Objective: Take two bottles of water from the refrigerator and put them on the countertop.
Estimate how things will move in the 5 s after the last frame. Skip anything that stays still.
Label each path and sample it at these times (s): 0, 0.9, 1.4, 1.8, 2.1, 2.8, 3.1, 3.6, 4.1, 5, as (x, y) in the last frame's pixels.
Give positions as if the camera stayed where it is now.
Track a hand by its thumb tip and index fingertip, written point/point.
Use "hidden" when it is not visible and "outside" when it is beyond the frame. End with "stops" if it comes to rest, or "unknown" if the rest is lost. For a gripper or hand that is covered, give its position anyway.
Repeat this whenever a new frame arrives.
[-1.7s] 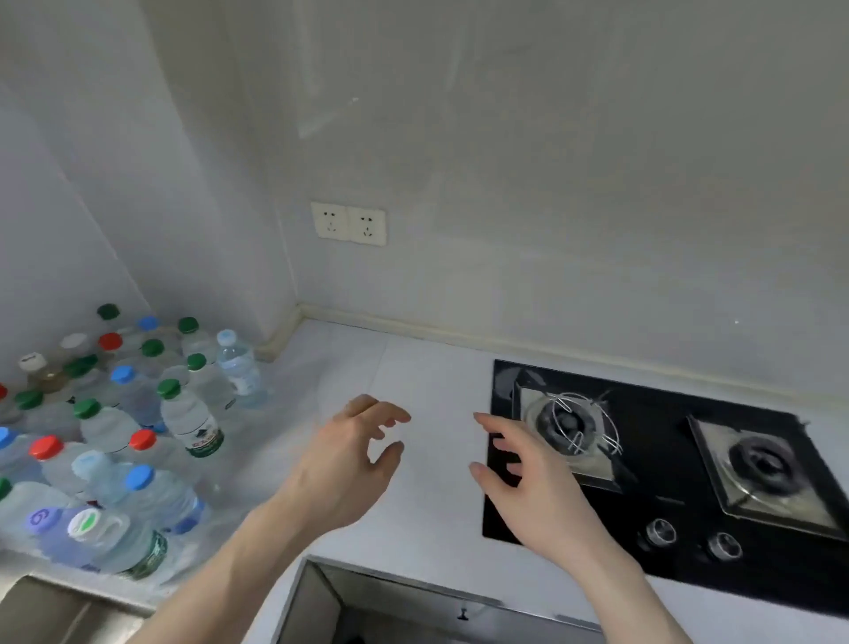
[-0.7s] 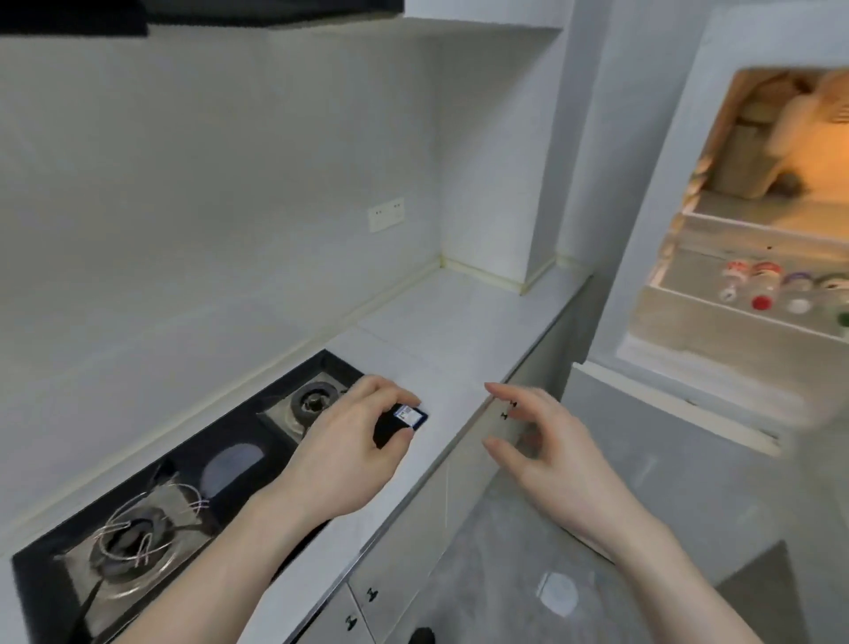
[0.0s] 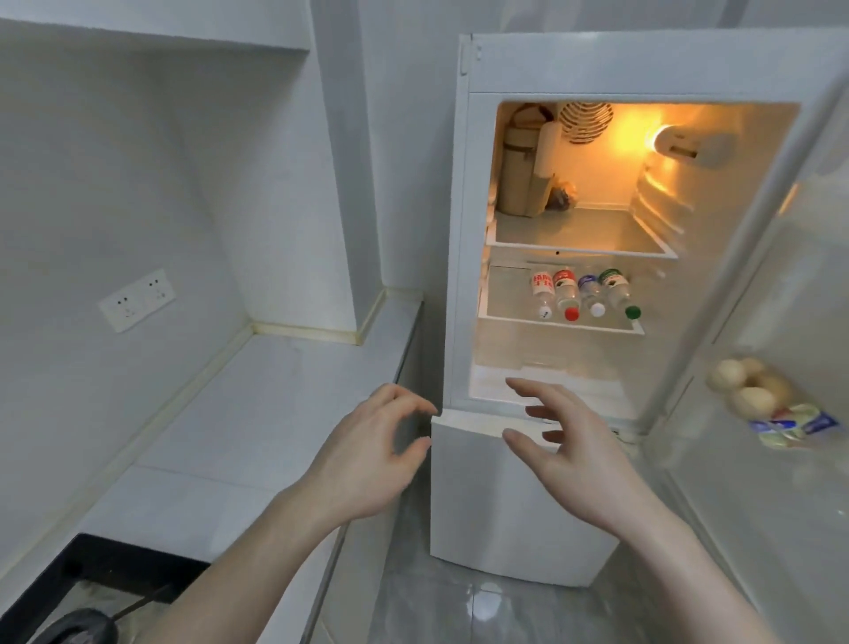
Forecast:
white-capped bottle with red-lettered white label: (543, 292) (543, 292) (543, 292) (544, 291) (539, 290) (513, 293) (463, 365) (319, 476) outside hidden
red-capped water bottle: (566, 292) (566, 292) (566, 292) (568, 289) (566, 288) (559, 287) (524, 332) (366, 403) (178, 643) hidden
left hand: (426, 435)/(436, 413) (519, 327)/(524, 307) (545, 313)/(549, 294) (548, 319)/(555, 304) (545, 310)/(547, 300) (514, 278)/(515, 277) (468, 325)/(464, 328) (312, 446)/(307, 451) outside unknown
right hand: (510, 430)/(508, 380) (558, 316)/(567, 288) (561, 311)/(568, 298) (562, 317)/(564, 303) (556, 313)/(560, 303) (565, 261)/(568, 257) (512, 292)/(517, 290) (344, 388)/(344, 379) outside unknown

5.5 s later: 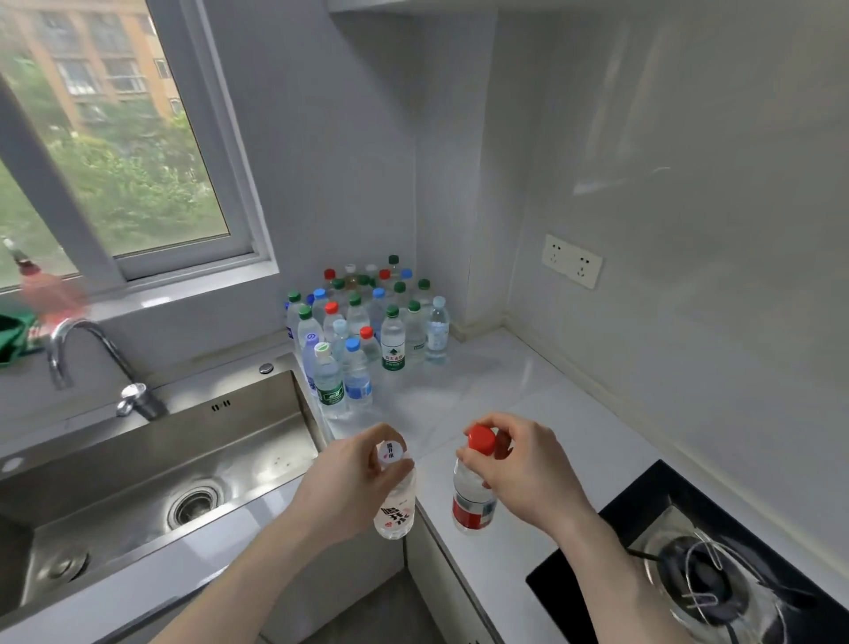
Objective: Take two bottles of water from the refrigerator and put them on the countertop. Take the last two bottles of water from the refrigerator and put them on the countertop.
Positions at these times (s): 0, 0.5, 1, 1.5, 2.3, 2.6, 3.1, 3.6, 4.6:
white-capped bottle with red-lettered white label: (394, 499) (408, 404) (398, 349) (382, 350) (388, 337) (388, 337) hidden hidden hidden
red-capped water bottle: (475, 486) (465, 384) (424, 327) (396, 319) (403, 323) (407, 324) hidden hidden hidden
left hand: (409, 454)/(401, 450) (418, 368)/(412, 365) (404, 332)/(403, 327) (387, 335)/(384, 330) (408, 307)/(417, 302) (502, 374)/(519, 370) outside unknown
right hand: (459, 449)/(470, 438) (453, 372)/(461, 366) (427, 334)/(433, 329) (404, 328)/(407, 326) (439, 342)/(448, 325) (550, 421)/(565, 392) outside unknown

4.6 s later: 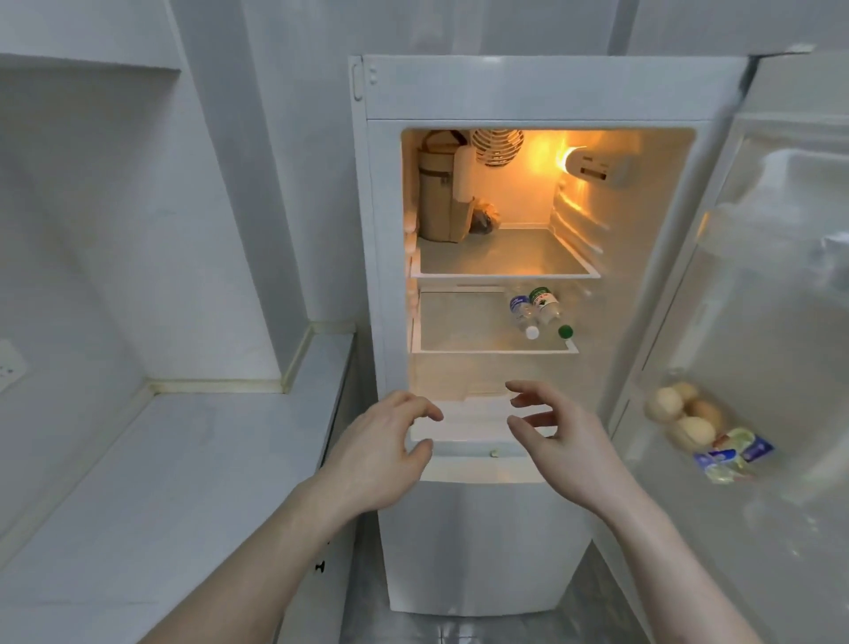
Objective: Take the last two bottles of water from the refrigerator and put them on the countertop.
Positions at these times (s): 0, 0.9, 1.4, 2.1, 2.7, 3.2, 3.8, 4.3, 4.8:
white-capped water bottle with blue label: (524, 315) (524, 315) (525, 311) (502, 312) (483, 318) (399, 431) outside hidden hidden
green-capped water bottle: (549, 311) (549, 311) (550, 309) (540, 315) (530, 315) (470, 356) outside hidden hidden
left hand: (430, 435)/(442, 412) (519, 348)/(525, 326) (529, 341)/(538, 321) (507, 328)/(502, 319) (476, 311)/(473, 307) (389, 399)/(384, 400) outside unknown
right hand: (514, 415)/(505, 383) (550, 344)/(556, 322) (553, 336)/(560, 320) (524, 343)/(525, 332) (515, 328)/(517, 326) (463, 324)/(467, 323) outside unknown

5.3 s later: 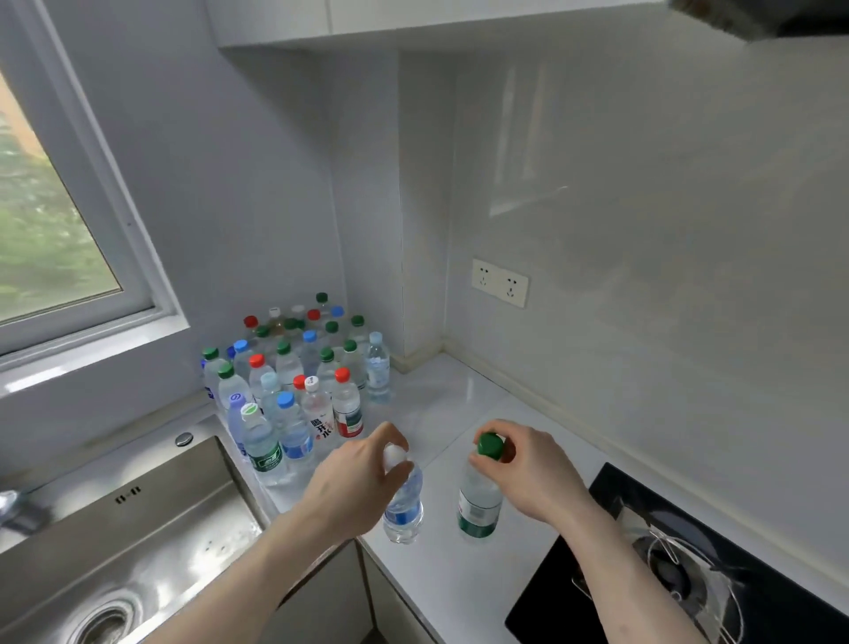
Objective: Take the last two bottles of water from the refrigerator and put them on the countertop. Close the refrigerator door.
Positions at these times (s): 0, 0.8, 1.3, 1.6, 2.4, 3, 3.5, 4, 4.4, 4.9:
white-capped water bottle with blue label: (402, 499) (388, 397) (374, 393) (372, 391) (369, 387) (369, 387) (369, 387) hidden hidden hidden
green-capped water bottle: (482, 491) (429, 394) (402, 386) (392, 383) (393, 382) (393, 382) (393, 382) hidden hidden hidden
left hand: (410, 453)/(399, 449) (395, 361)/(387, 355) (376, 362)/(372, 355) (374, 358)/(367, 352) (359, 353)/(366, 343) (361, 432)/(376, 418) outside unknown
right hand: (473, 455)/(479, 447) (423, 366)/(427, 363) (397, 358)/(401, 357) (387, 354)/(391, 353) (404, 366)/(409, 345) (421, 460)/(428, 424) outside unknown

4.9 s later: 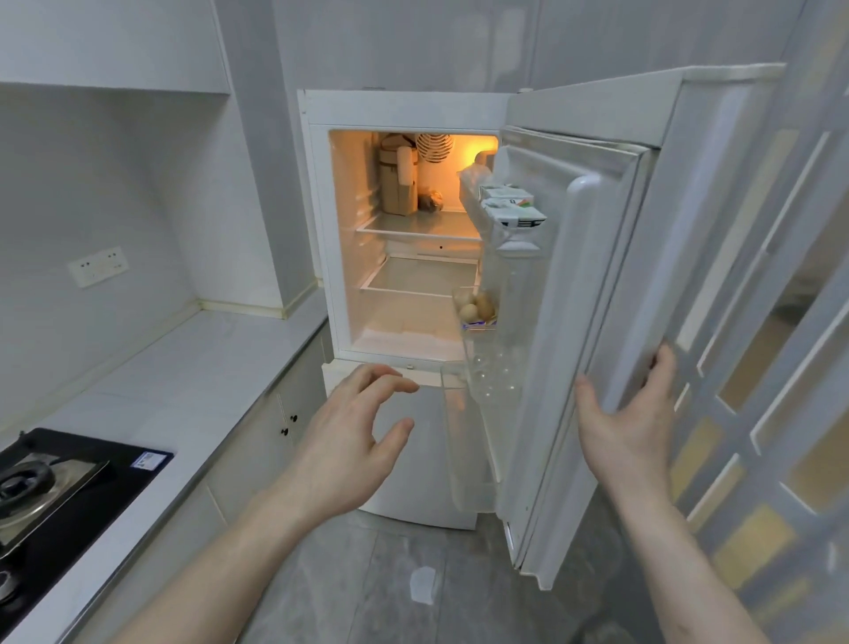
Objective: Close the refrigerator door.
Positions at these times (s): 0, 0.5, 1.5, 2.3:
white refrigerator door: (577, 319) (450, 286) (385, 231) (406, 232)
left hand: (410, 415)/(417, 388) (402, 385)/(380, 338) (296, 272)/(276, 230) (325, 270)/(335, 234)
right hand: (582, 371)/(656, 337) (455, 347)/(463, 310) (415, 269)/(426, 232) (428, 288)/(439, 254)

